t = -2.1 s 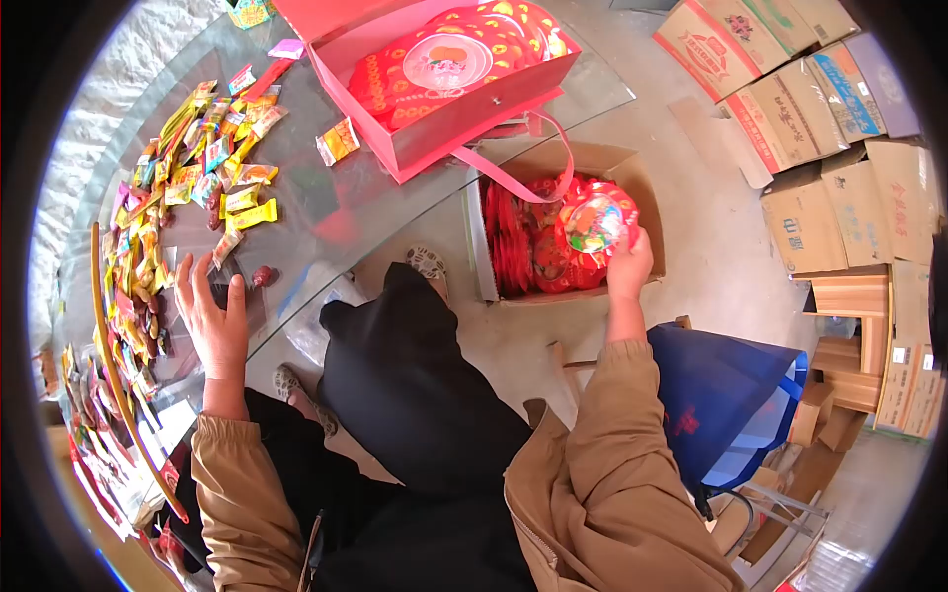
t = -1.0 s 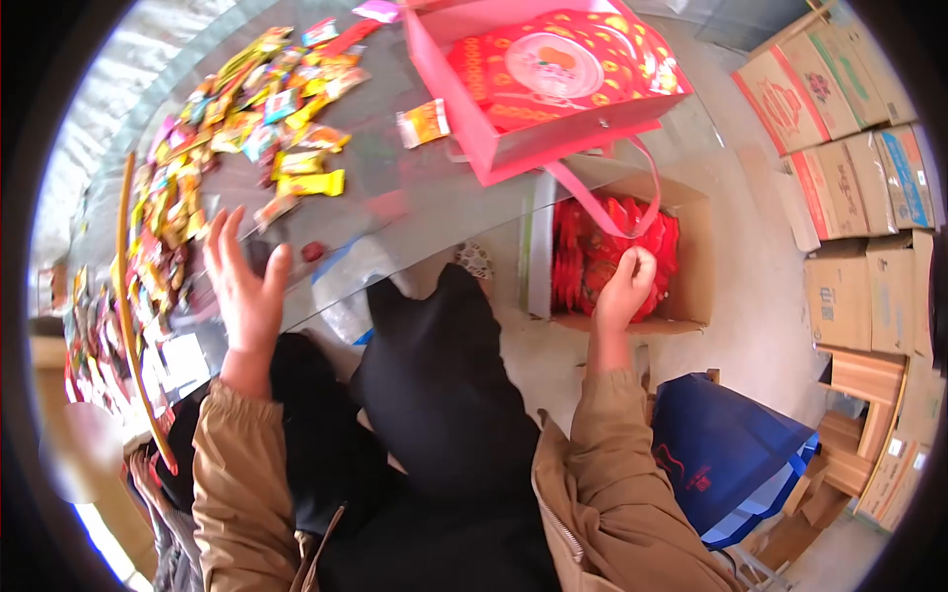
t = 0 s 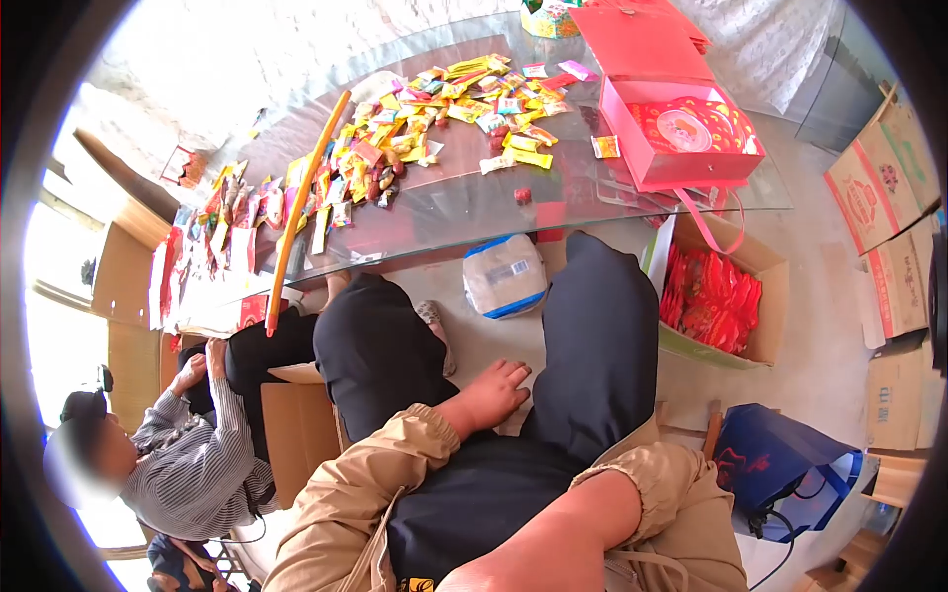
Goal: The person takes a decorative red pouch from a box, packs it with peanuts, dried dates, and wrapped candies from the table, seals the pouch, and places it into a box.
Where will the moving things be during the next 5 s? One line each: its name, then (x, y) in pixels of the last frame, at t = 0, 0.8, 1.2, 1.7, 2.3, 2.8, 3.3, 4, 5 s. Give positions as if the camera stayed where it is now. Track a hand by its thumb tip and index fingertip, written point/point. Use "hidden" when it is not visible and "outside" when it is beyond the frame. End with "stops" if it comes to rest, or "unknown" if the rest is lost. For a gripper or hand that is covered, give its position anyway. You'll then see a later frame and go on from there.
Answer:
left hand: (514, 406)/(524, 390) (452, 327)/(447, 298) (404, 321)/(392, 297) (388, 307)/(380, 295) (384, 311)/(375, 307) (380, 312)/(370, 305) (376, 310)/(364, 306) (385, 305)/(373, 301) (400, 310)/(386, 306)
right hand: outside (575, 454)/(476, 458) (411, 325)/(411, 323) (408, 306)/(405, 301) (400, 301)/(396, 293) (388, 302)/(382, 295) (386, 301)/(376, 294) (393, 296)/(385, 287) (387, 289)/(379, 286)

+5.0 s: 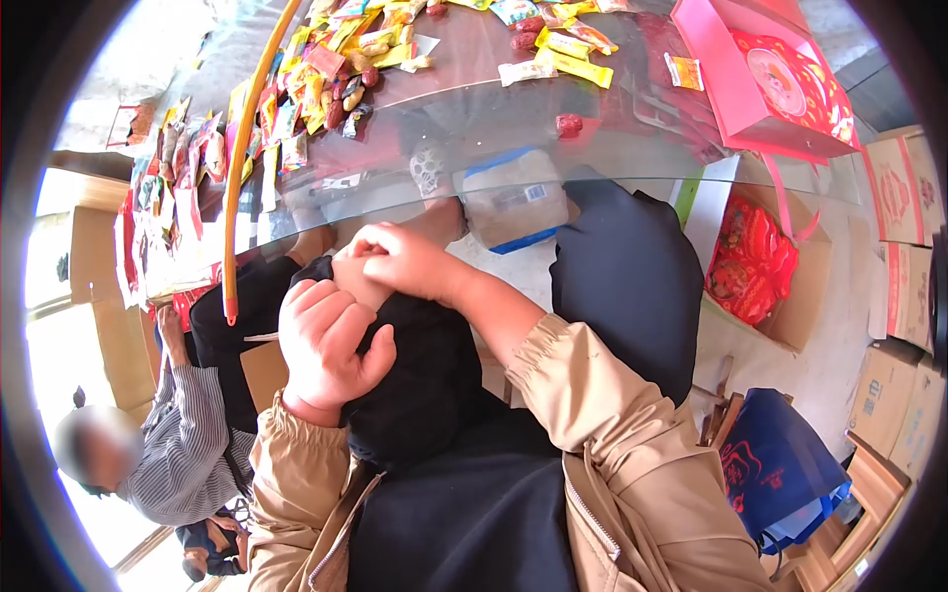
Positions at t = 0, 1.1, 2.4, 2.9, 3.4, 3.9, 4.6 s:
left hand: (386, 326)/(364, 327) (400, 339)/(375, 336) (412, 330)/(383, 325) (416, 323)/(388, 319) (408, 321)/(383, 316) (406, 317)/(380, 317) (382, 315)/(363, 317)
right hand: (364, 265)/(353, 258) (402, 223)/(405, 225) (349, 236)/(358, 244) (386, 221)/(391, 226) (345, 235)/(347, 249) (387, 229)/(389, 231) (406, 255)/(398, 245)

